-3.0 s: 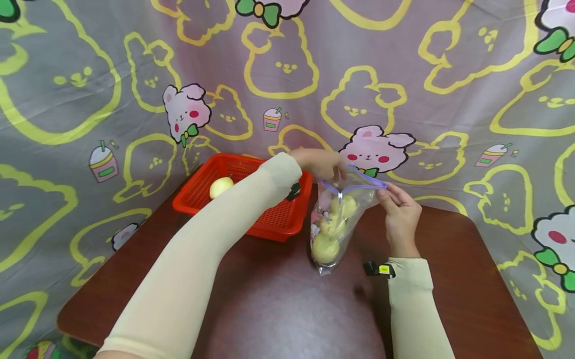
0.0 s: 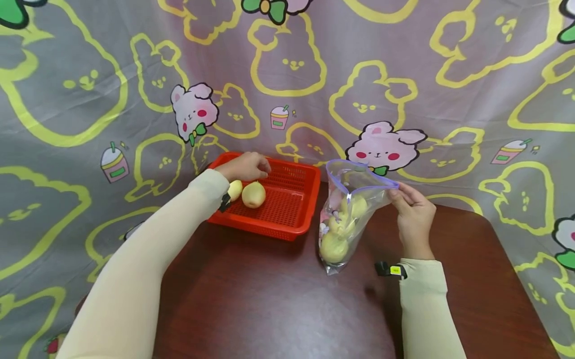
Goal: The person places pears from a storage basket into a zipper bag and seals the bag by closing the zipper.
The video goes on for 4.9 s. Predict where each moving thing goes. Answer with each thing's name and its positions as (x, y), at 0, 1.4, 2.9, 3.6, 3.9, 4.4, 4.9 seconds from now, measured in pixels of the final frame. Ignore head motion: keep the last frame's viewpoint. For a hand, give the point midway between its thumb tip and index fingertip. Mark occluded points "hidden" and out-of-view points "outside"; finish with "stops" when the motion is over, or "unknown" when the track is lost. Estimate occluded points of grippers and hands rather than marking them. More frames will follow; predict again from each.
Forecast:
yellow pear: (253, 194) (253, 194) (261, 194) (268, 187) (269, 185) (269, 178) (269, 170)
left hand: (269, 175) (258, 181) (264, 190) (268, 185) (269, 183) (269, 176) (269, 168)

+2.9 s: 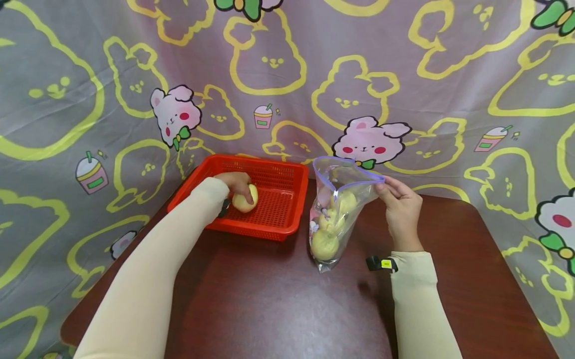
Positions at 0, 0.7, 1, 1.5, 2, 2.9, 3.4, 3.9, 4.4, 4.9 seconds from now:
yellow pear: (245, 197) (253, 190) (253, 188) (252, 180) (251, 172) (254, 164) (262, 159) (270, 154) (286, 148) (300, 141)
left hand: (252, 192) (255, 186) (256, 184) (255, 177) (254, 169) (258, 159) (267, 153) (275, 150) (290, 143) (304, 136)

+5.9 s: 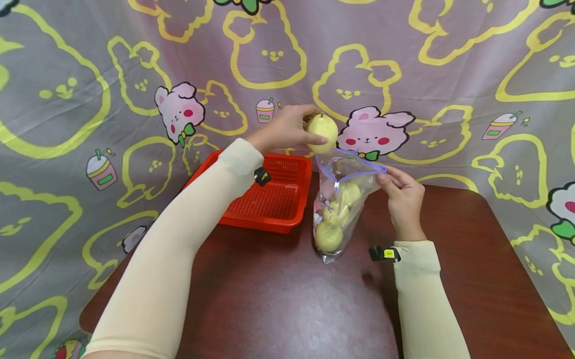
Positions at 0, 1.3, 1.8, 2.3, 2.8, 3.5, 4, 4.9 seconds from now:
yellow pear: (322, 133) (338, 152) (342, 161) (343, 172) (339, 178) (337, 188) (333, 199) (321, 201)
left hand: (326, 129) (343, 149) (345, 160) (341, 171) (342, 175) (346, 185) (346, 194) (332, 197)

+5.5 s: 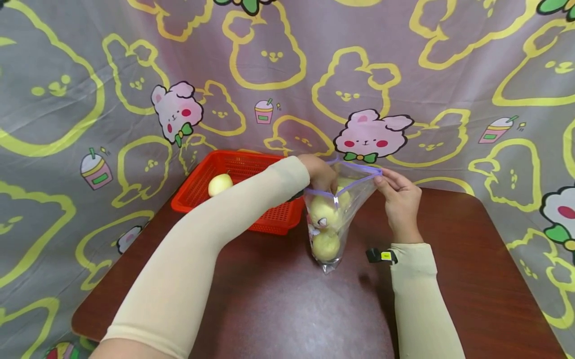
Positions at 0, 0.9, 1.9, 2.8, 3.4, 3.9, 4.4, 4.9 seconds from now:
yellow pear: (323, 210) (341, 218) (332, 215) (323, 216) stops
left hand: (331, 204) (328, 201) (340, 200) (333, 194) (339, 186) (342, 182) (336, 173) (322, 166)

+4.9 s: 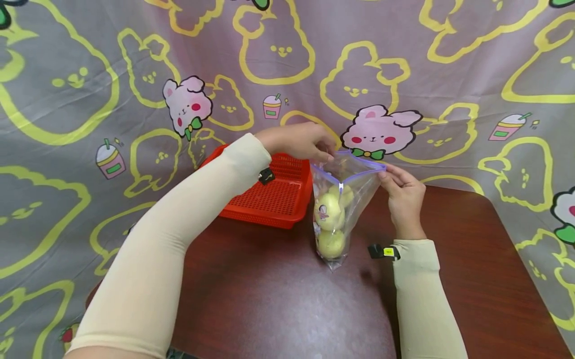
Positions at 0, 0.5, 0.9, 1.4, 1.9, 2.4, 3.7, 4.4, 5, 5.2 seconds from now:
left hand: (329, 161) (313, 158) (301, 157) (284, 156) (270, 162) (261, 167) (240, 173) (236, 170) (231, 174) (231, 172)

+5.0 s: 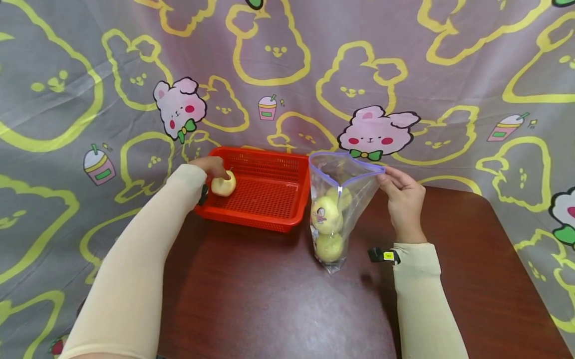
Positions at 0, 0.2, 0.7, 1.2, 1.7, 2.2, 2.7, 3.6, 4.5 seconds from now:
yellow pear: (224, 183) (223, 183) (226, 184) (229, 185) (231, 186) (230, 187) (232, 184) (239, 178) (240, 171)
left hand: (226, 177) (225, 175) (226, 179) (232, 180) (235, 178) (235, 182) (236, 179) (241, 173) (243, 166)

